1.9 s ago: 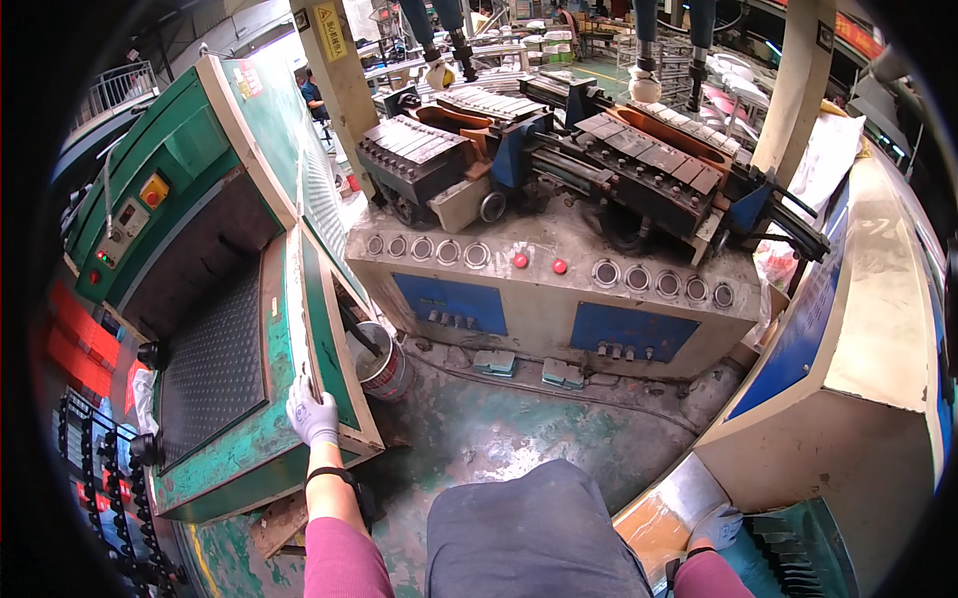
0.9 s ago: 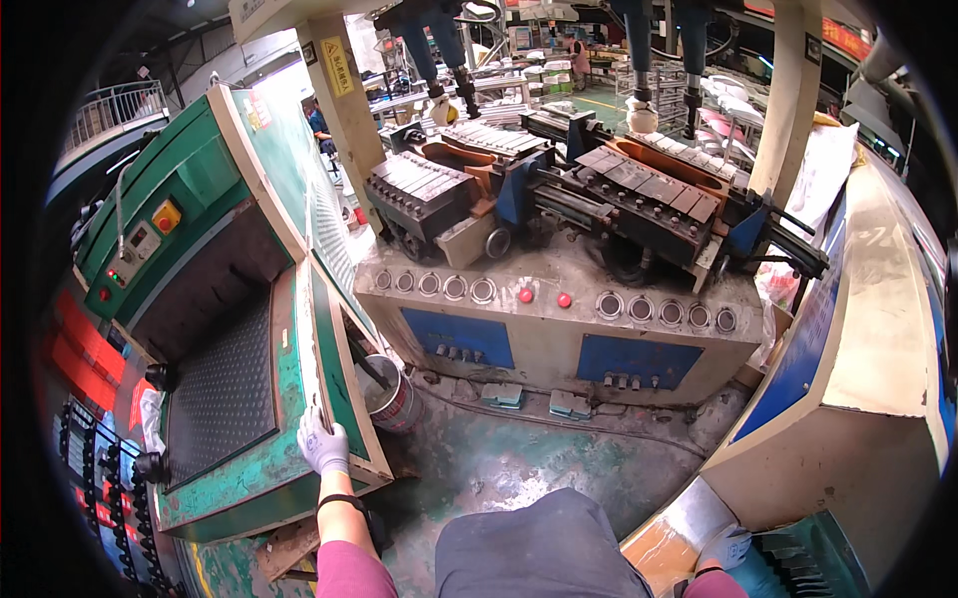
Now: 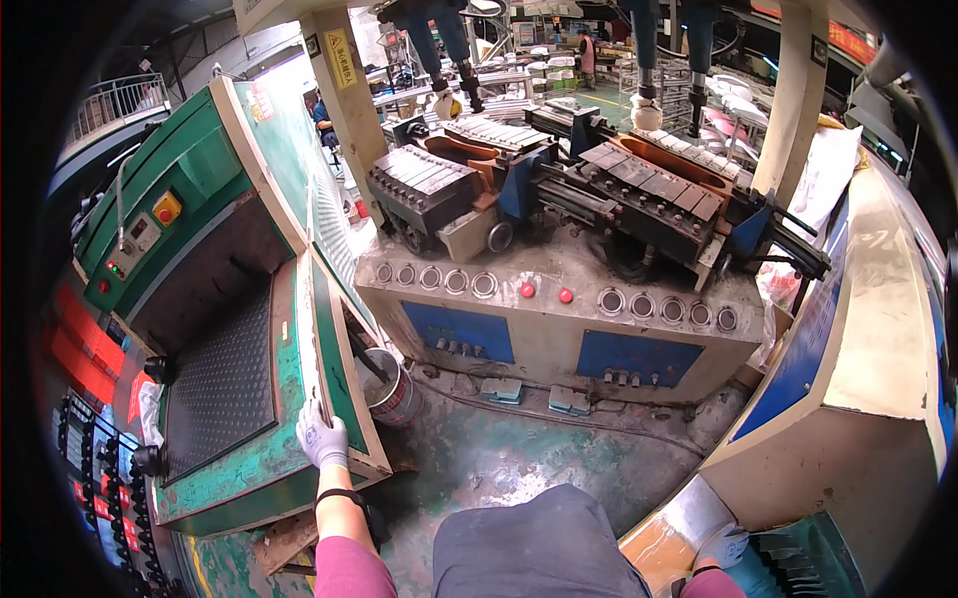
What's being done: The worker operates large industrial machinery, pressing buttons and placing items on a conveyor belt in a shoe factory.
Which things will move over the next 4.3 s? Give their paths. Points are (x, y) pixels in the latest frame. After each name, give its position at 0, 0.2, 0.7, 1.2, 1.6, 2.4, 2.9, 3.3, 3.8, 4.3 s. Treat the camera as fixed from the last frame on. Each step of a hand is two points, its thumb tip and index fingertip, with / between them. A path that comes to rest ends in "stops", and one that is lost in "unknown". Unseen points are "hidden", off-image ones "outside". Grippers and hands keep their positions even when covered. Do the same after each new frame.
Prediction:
left hand: (333, 420)/(314, 402) (333, 421)/(315, 403) (333, 420)/(315, 402) (336, 429)/(302, 399) (345, 430)/(307, 402) (353, 418)/(311, 391) (346, 425)/(315, 390) (346, 424)/(317, 399) (340, 434)/(306, 400) (341, 434)/(307, 400)

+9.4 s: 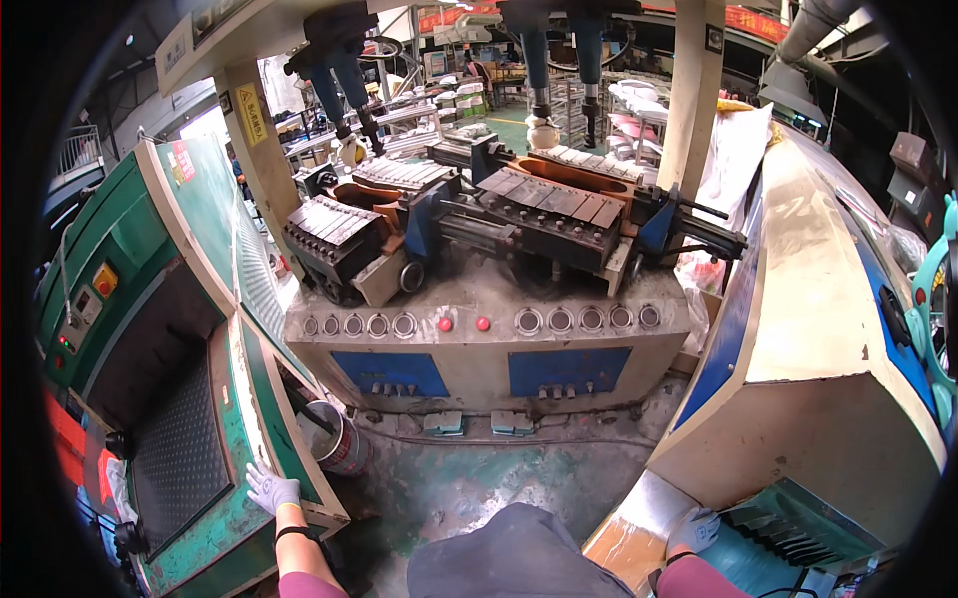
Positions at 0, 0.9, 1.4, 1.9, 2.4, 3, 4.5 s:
left hand: (289, 488)/(254, 458) (295, 472)/(261, 454) (295, 469)/(267, 452) (292, 473)/(265, 457) (281, 474)/(263, 463) (278, 478)/(260, 466) (274, 467)/(260, 462)
right hand: (696, 510)/(713, 512) (683, 503)/(714, 507) (655, 492)/(691, 488) (669, 494)/(705, 490) (676, 494)/(708, 492) (673, 492)/(704, 489) (679, 516)/(708, 516)

